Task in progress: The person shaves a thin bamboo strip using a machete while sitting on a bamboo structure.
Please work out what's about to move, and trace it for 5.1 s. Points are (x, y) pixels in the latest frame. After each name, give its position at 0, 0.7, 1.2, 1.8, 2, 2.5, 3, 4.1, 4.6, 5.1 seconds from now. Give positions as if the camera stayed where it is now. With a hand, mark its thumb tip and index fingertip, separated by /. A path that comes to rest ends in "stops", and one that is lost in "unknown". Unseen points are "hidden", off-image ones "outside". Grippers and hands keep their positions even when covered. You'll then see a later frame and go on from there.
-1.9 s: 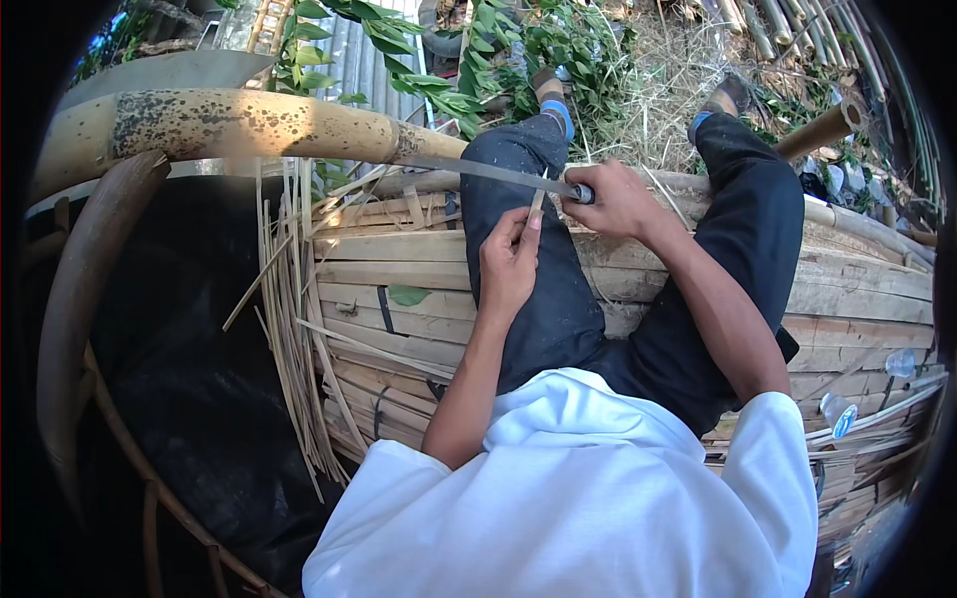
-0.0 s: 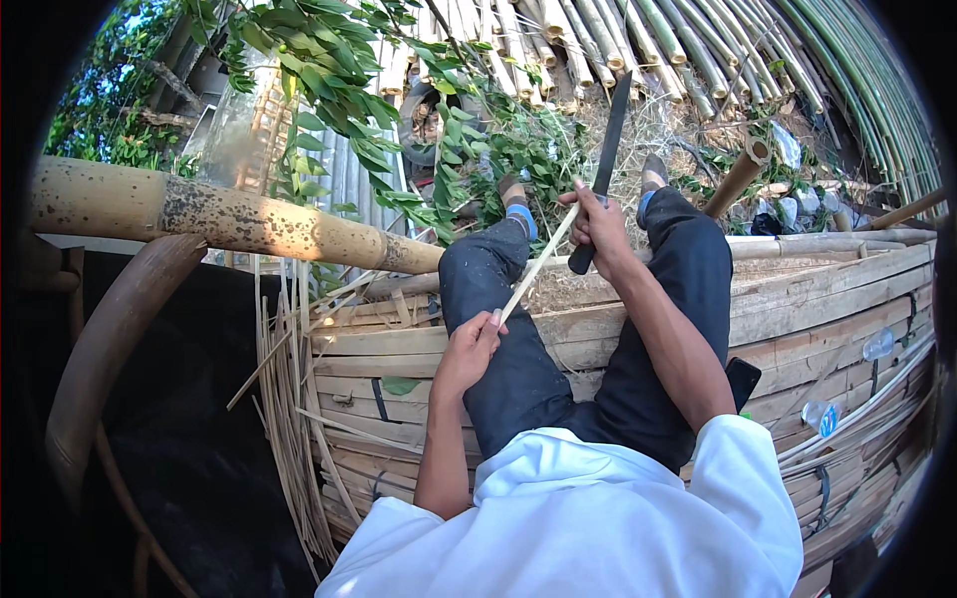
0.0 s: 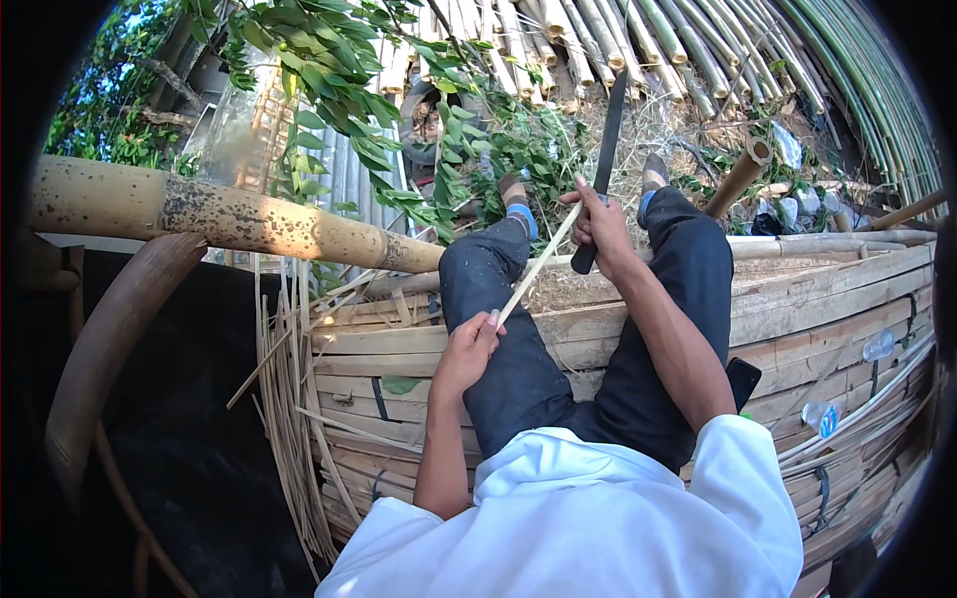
machete with dark handle: (606, 167) (495, 282) (516, 199) (590, 155) (508, 242) (518, 242) (576, 164) (566, 260) (558, 258) (581, 253)
thin bamboo strip: (535, 269) (512, 244) (513, 262) (519, 265) (510, 258) (512, 284) (523, 268) (520, 254) (526, 267) (533, 270)
left hand: (493, 310)/(502, 329) (489, 294)/(494, 306) (496, 307)/(497, 329) (500, 312)/(501, 329) (498, 303)/(499, 310) (502, 316)/(498, 310) (512, 303)/(508, 293) (516, 280)/(514, 282) (523, 287)/(515, 287) (525, 290)/(520, 292)
right hand: (580, 177)/(564, 199) (547, 272)/(549, 259) (555, 238)/(560, 235) (587, 202)/(596, 210) (548, 255)/(555, 250) (568, 248)/(578, 245) (573, 215)/(579, 228) (554, 262)/(560, 250) (544, 263)/(549, 249) (564, 257)/(569, 242)

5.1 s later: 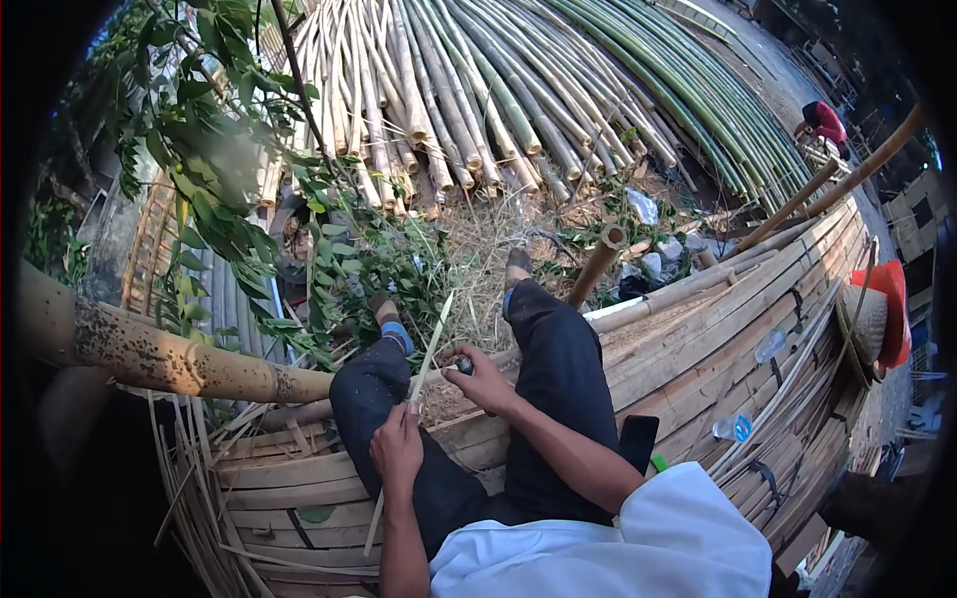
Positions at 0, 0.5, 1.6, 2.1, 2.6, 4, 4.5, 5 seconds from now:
machete with dark handle: (461, 362) (440, 349) (460, 300) (468, 311) (443, 310) (533, 296) (432, 340) (407, 394)
thin bamboo strip: (419, 386) (450, 363) (434, 400) (395, 377) (430, 379) (462, 379) (442, 338) (430, 345)
left hand: (414, 406)/(410, 408) (435, 399)/(444, 405) (425, 440)/(426, 450) (397, 421)/(413, 429) (417, 416)/(426, 425) (416, 453)/(420, 453) (411, 430)/(409, 427) (414, 424)/(410, 411)
right hand: (445, 369)/(447, 353) (488, 374)/(496, 359) (500, 330)/(515, 320) (456, 353)/(456, 355) (430, 358)/(443, 370) (506, 298)/(493, 303) (449, 370)/(454, 366) (458, 397)/(466, 390)

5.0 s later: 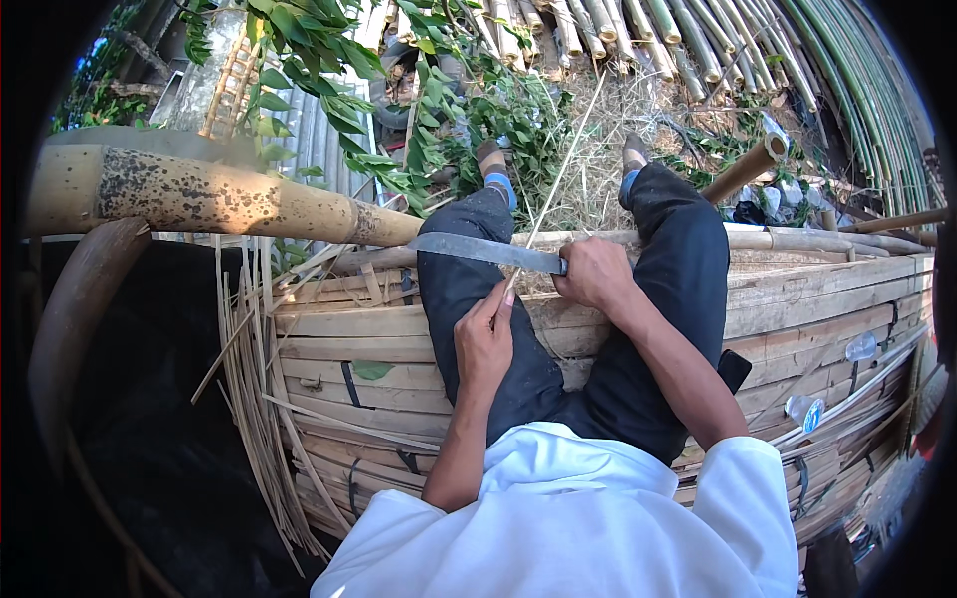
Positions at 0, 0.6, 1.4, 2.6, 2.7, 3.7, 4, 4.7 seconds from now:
machete with dark handle: (505, 254) (541, 193) (542, 179) (610, 161) (602, 159) (500, 239) (497, 238) (613, 160)
thin bamboo strip: (547, 203) (532, 228) (518, 237) (567, 209) (564, 205) (532, 195) (524, 194) (558, 235)
left hand: (509, 290)/(506, 274) (497, 314)/(494, 300) (475, 329)/(472, 316) (529, 293)/(539, 299) (531, 292)/(539, 300) (512, 279)/(512, 289) (500, 291)/(503, 300) (516, 321)/(520, 332)
right hand: (561, 270)/(572, 264) (583, 230)/(597, 230) (582, 226)/(594, 224) (567, 210)/(566, 226) (563, 209)/(562, 226) (554, 256)/(560, 250) (556, 252)/(562, 246) (579, 187)/(569, 203)

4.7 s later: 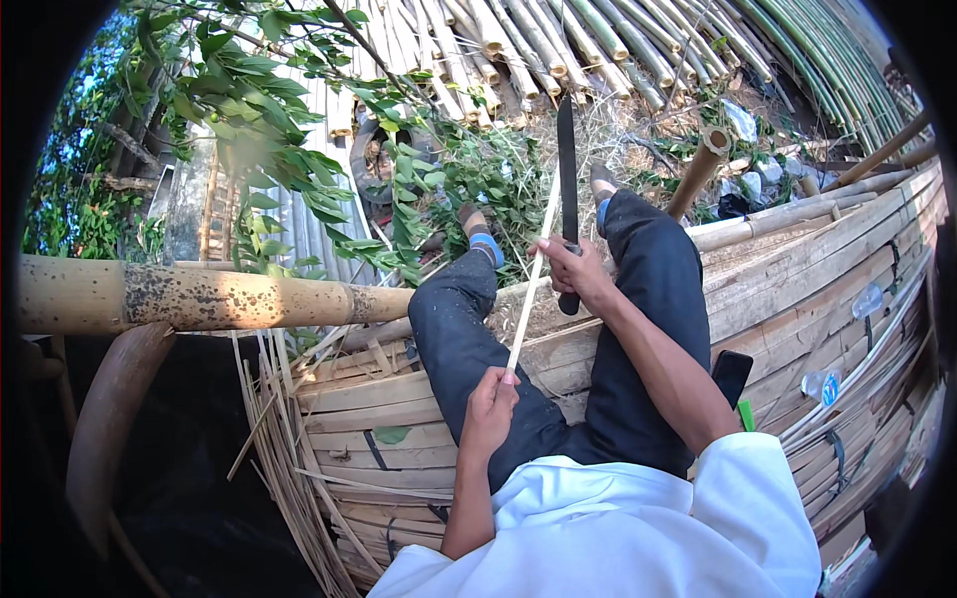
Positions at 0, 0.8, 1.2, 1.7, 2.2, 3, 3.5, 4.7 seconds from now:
machete with dark handle: (568, 202) (497, 273) (547, 267) (500, 255) (552, 201) (476, 317) (491, 288) (538, 198)
thin bamboo strip: (532, 284) (485, 280) (453, 274) (483, 287) (510, 301) (505, 293) (502, 320) (492, 320)
left hand: (509, 370)/(516, 379) (475, 333)/(485, 345) (455, 330)/(465, 335) (475, 338)/(475, 340) (487, 351)/(494, 362) (494, 338)/(498, 349) (491, 349)/(498, 372) (487, 355)/(495, 377)
right hand: (542, 236)/(537, 252) (515, 313)/(522, 324) (532, 281)/(535, 276) (543, 279)/(549, 271) (535, 246)/(536, 253) (526, 325)/(538, 306) (542, 285)/(549, 279) (566, 236)/(577, 239)

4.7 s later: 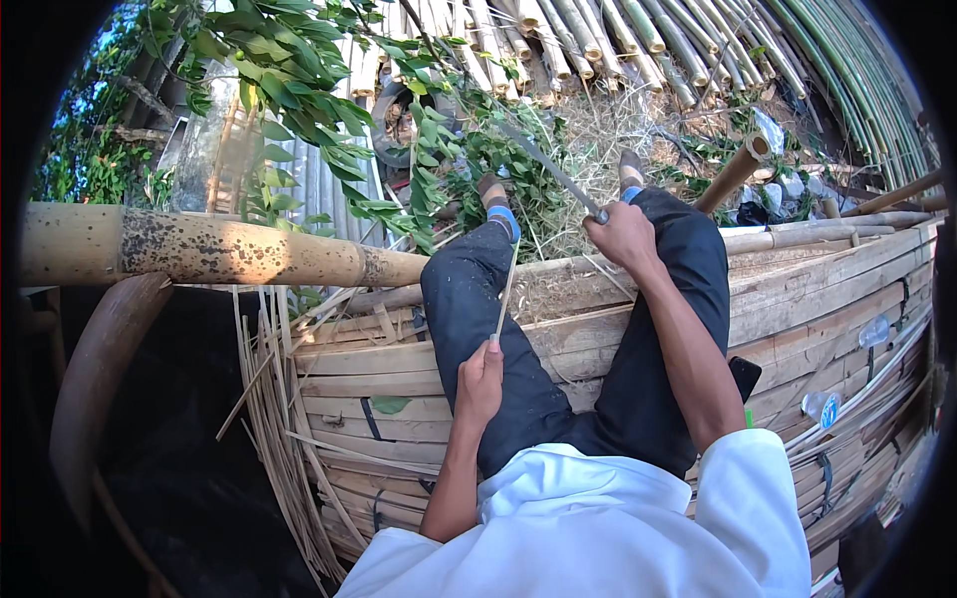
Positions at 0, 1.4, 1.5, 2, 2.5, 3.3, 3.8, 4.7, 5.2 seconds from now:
machete with dark handle: (565, 179) (511, 268) (502, 287) (497, 296) (491, 299) (519, 223) (490, 327) (485, 324) (588, 204)
left hand: (497, 335)/(501, 359) (509, 329)/(511, 345) (509, 329)/(512, 339) (500, 329)/(504, 340) (502, 324)/(508, 332) (483, 314)/(494, 337) (501, 321)/(506, 347) (498, 317)/(504, 341) (505, 327)/(510, 352)
right hand: (590, 222)/(599, 226) (551, 281)/(557, 273) (549, 292)/(554, 282) (552, 292)/(561, 283) (548, 301)/(555, 290) (558, 254)/(562, 250) (546, 317)/(545, 300) (539, 315)/(543, 302) (585, 217)/(592, 227)

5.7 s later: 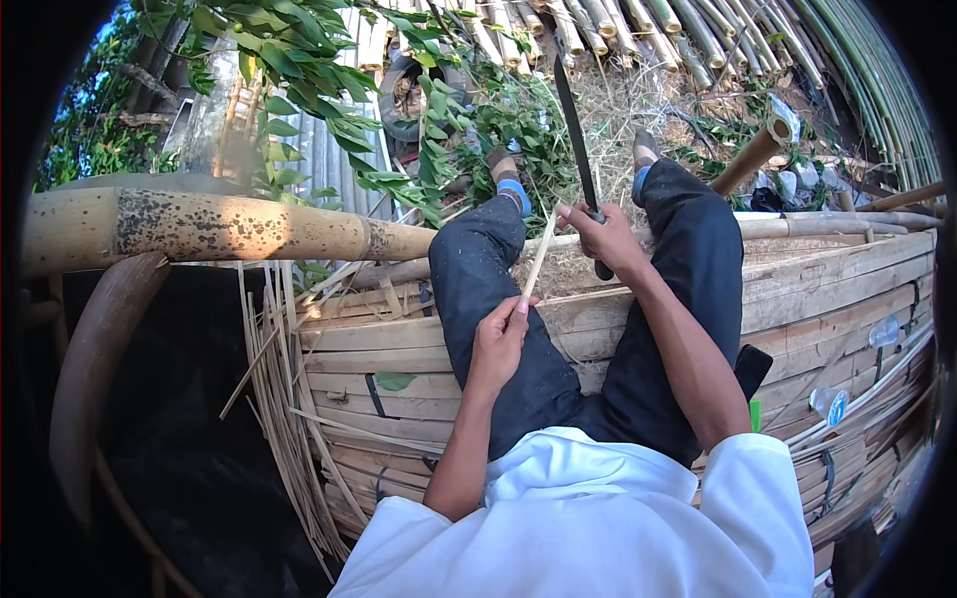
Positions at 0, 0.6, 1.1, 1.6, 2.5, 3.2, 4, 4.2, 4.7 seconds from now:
machete with dark handle: (582, 161) (637, 151) (524, 204) (530, 210) (499, 262) (627, 153) (482, 307) (480, 311) (519, 212)
thin bamboo strip: (535, 269) (553, 267) (537, 253) (536, 255) (514, 244) (564, 256) (537, 205) (535, 206) (518, 228)
left hand: (525, 299)/(536, 302) (521, 307)/(525, 333) (511, 299)/(516, 325) (515, 311)/(510, 329) (497, 305)/(510, 333) (527, 317)/(540, 332) (497, 309)/(515, 321) (502, 310)/(514, 328) (491, 312)/(502, 340)
right hand: (562, 207)/(566, 228) (594, 178)/(601, 196) (543, 237)/(562, 235) (559, 229)/(597, 224) (536, 281)/(570, 262) (584, 186)/(588, 206) (517, 315)/(546, 291) (518, 320)/(549, 295) (548, 227)/(589, 234)

